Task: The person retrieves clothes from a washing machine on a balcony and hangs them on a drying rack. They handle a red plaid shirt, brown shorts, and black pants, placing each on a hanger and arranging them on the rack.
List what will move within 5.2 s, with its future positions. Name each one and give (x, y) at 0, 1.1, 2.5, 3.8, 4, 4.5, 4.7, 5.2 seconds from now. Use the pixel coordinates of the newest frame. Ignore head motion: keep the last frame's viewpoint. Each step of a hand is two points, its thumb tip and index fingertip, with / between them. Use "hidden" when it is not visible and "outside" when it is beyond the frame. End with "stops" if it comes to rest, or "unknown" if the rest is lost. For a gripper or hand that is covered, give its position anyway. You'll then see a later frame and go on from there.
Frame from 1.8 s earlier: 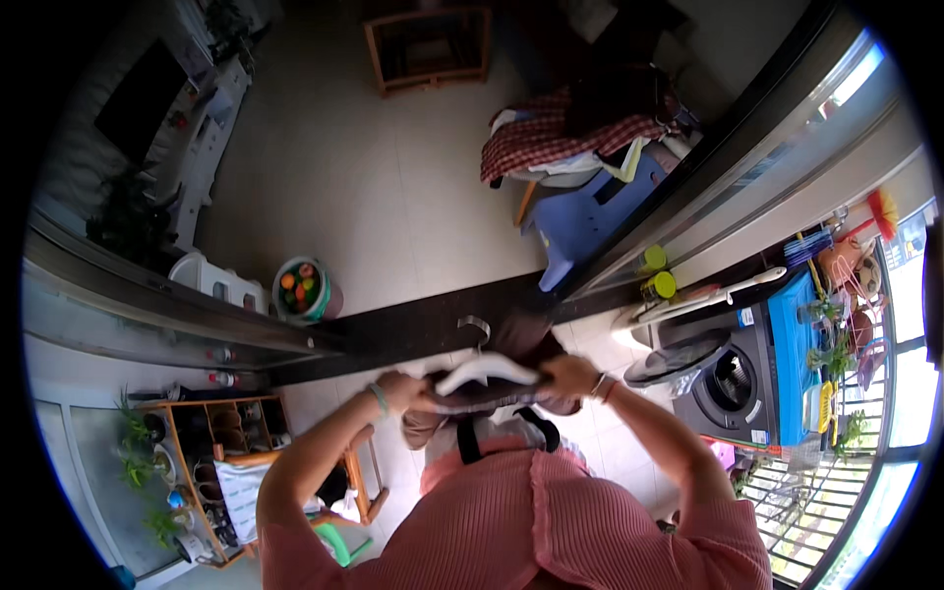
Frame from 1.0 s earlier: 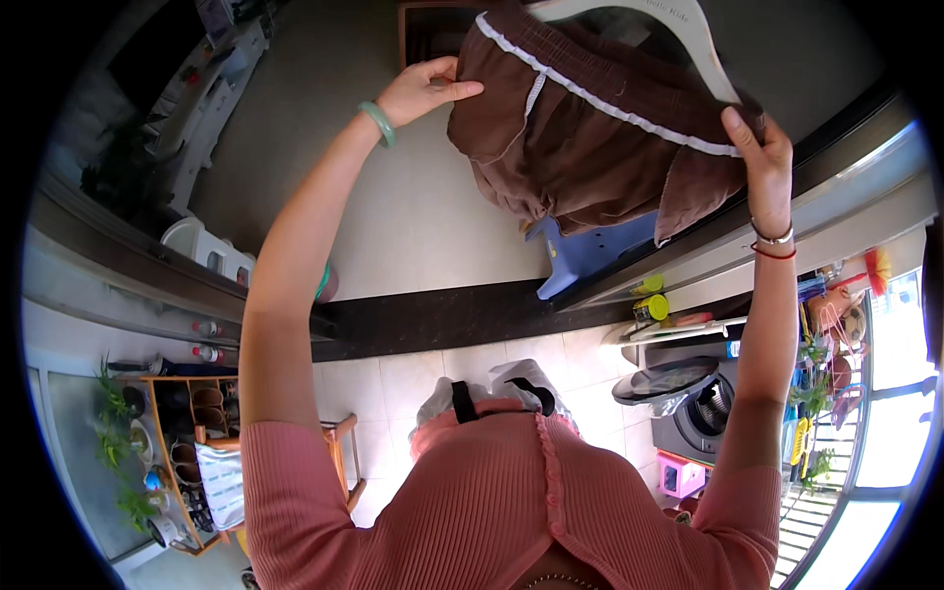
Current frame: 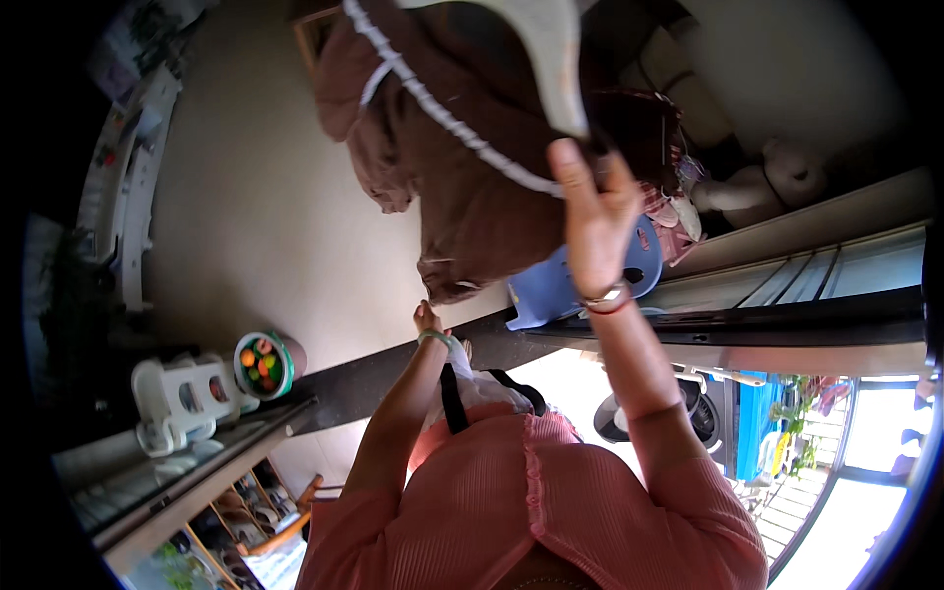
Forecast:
brown pants with white trim: (465, 155) (612, 136) hidden hidden hidden hidden hidden hidden
white plastic hanger: (543, 29) (708, 167) hidden hidden hidden hidden hidden hidden
black T-shirt: hidden hidden hidden hidden hidden (657, 459) (623, 472) (594, 450)
round washing machine door: (617, 417) (617, 417) (617, 417) (617, 417) (617, 417) (617, 417) (644, 400) (638, 384)
left hand: (422, 298)/(423, 302) (602, 184)/(593, 175) (634, 459)/(630, 465) (668, 391)/(683, 389) (673, 381)/(681, 379) (648, 471)/(648, 466) (630, 464)/(628, 470) (624, 444)/(612, 450)
right hand: (556, 143)/(562, 163) (693, 182)/(685, 188) (624, 505)/(629, 485) (640, 465)/(644, 454) (638, 461)/(642, 450) (652, 460)/(651, 452) (627, 473)/(629, 467) (574, 474)/(574, 468)

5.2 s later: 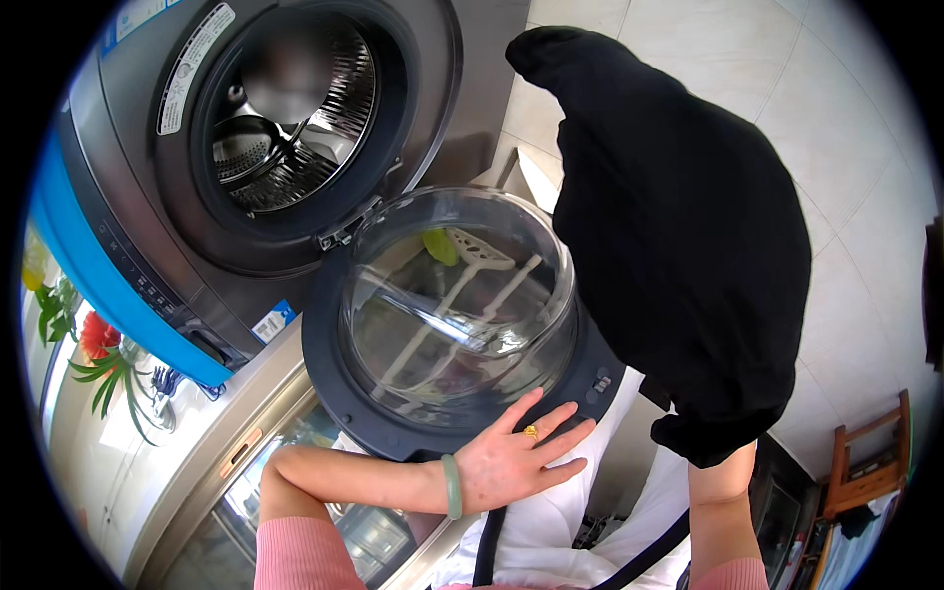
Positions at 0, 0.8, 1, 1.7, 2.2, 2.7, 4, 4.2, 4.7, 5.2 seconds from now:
black T-shirt: (681, 236) (858, 429) hidden hidden hidden hidden hidden hidden hidden hidden
round washing machine door: (460, 317) (363, 145) (324, 158) (325, 180) stops
left hand: (539, 468)/(582, 458) (412, 56)/outside (406, 100)/outside unknown
right hand: (757, 352)/(750, 321) (775, 582)/(816, 527) unknown

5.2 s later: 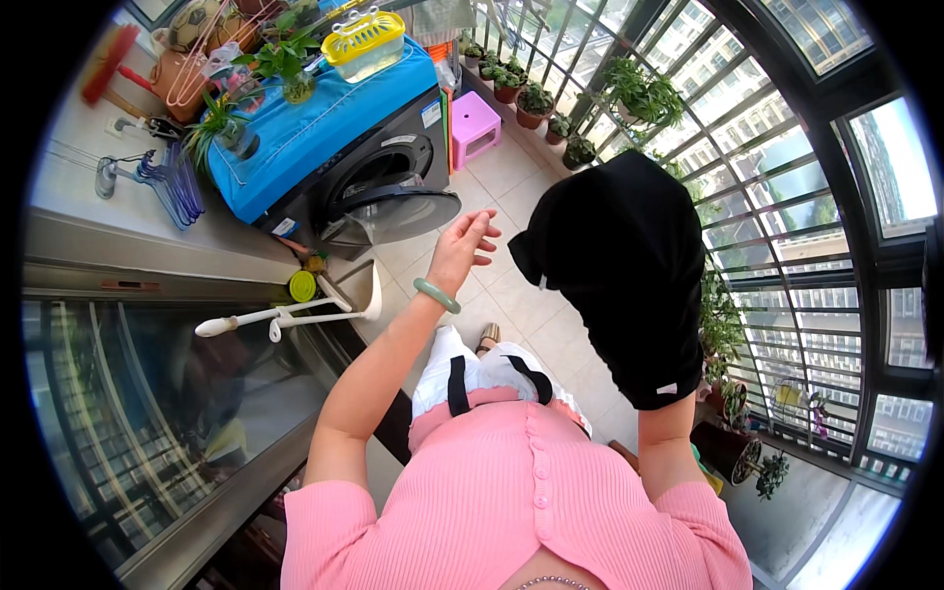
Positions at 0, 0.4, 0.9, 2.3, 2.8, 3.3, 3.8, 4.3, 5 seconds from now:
black T-shirt: (627, 265) (617, 264) (583, 181) (497, 54) (508, 52) (500, 46) (507, 48) (504, 46) (500, 55)
left hand: (487, 214)/(498, 217) (503, 250)/(525, 277) (468, 116)/(487, 116) (519, 58)/(534, 64) (515, 50)/(532, 56) (517, 45)/(533, 52) (521, 45)/(539, 53) (521, 43)/(538, 51) (524, 51)/(540, 60)
right hand: (620, 299)/(642, 250) (647, 275)/(667, 236) (592, 134)/(594, 119) (510, 9)/(509, 13) outside outside outside outside (491, 8)/(494, 11)

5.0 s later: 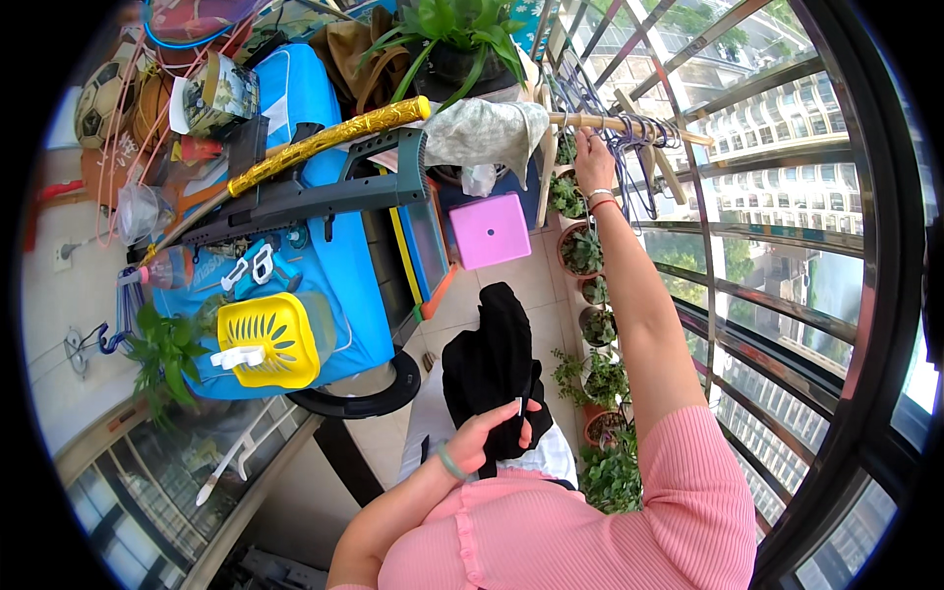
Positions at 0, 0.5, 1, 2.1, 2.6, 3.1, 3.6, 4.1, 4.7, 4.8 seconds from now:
black T-shirt: (491, 366) (496, 369) (492, 379) (418, 570) outside outside outside outside outside outside
light blue wire hanger: (587, 147) (585, 151) (601, 174) (418, 555) (407, 588) outside outside outside outside outside
left hand: (516, 402)/(536, 410) (516, 407)/(536, 413) (528, 433)/(534, 444) (401, 567)/(412, 572) outside/(418, 589) outside outside outside outside outside
right hand: (578, 133)/(583, 133) (583, 143)/(581, 135) (594, 179)/(595, 170) (439, 569)/(439, 562) outside outside outside outside outside outside

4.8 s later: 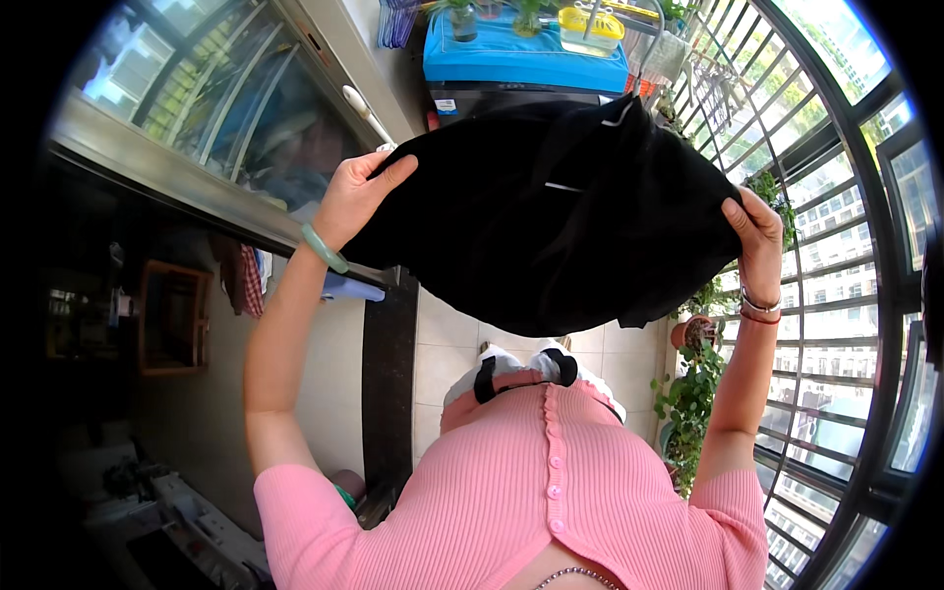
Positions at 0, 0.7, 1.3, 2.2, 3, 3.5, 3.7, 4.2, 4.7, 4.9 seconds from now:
black T-shirt: (546, 218) (585, 221) (549, 192) (517, 149) (568, 144) (547, 146) (542, 154) (535, 137) (544, 157) (546, 157)
light blue wire hanger: (605, 133) (557, 151) (488, 95) (556, 35) (567, 24) (518, 27) (522, 38) (536, 33) (573, 39) (585, 39)
left hand: (408, 150)/(419, 151) (429, 165)/(425, 154) (388, 127)/(380, 126) (359, 96)/(360, 91) (428, 44)/(416, 41) (390, 56)/(378, 55) (395, 64)/(385, 60) (409, 65)/(398, 61) (398, 96)/(402, 83) (384, 98)/(387, 86)
right hand: (723, 205)/(716, 188) (749, 191)/(744, 182) (726, 177)/(715, 174) (687, 79)/(685, 72) (738, 88)/(724, 69) (728, 142)/(732, 134) (728, 123)/(730, 100) (678, 99)/(682, 94) (709, 94)/(706, 95) (709, 103)/(704, 104)

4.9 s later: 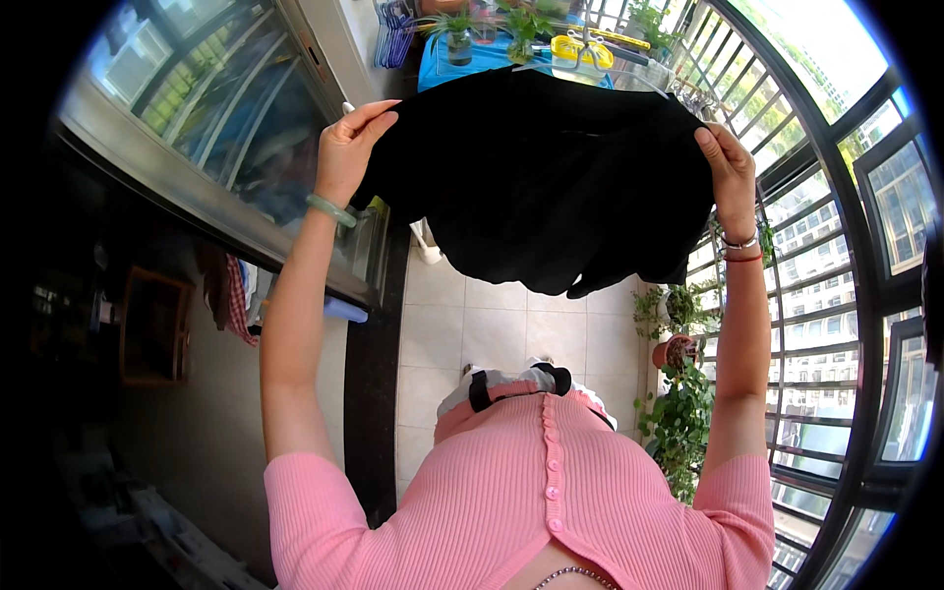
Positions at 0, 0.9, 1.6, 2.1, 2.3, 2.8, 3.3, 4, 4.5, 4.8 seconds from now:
black T-shirt: (546, 180) (550, 170) (497, 314) (477, 212) (450, 184) (381, 238) (310, 351) (194, 395) (153, 376) (151, 349)
light blue wire hanger: (587, 71) (575, 67) (500, 249) (401, 158) (353, 145) (274, 258) (236, 363) (183, 388) (139, 370) (118, 325)
left hand: (392, 116)/(395, 104) (477, 71)/(468, 58) (436, 276)/(430, 272) (376, 182)/(364, 176) (335, 176)/(324, 171) (277, 282)/(266, 280) (236, 389)/(227, 389) (179, 419)/(174, 418) (149, 413)/(143, 409) (148, 401)/(149, 400)
right hand: (696, 131)/(691, 131) (664, 119)/(663, 112) (566, 268)/(569, 265) (607, 124)/(587, 132) (603, 138)/(580, 161) (507, 156)/(498, 172) (407, 200)/(404, 214) (210, 339)/(199, 327) (153, 331)/(156, 323) (134, 305)/(140, 300)

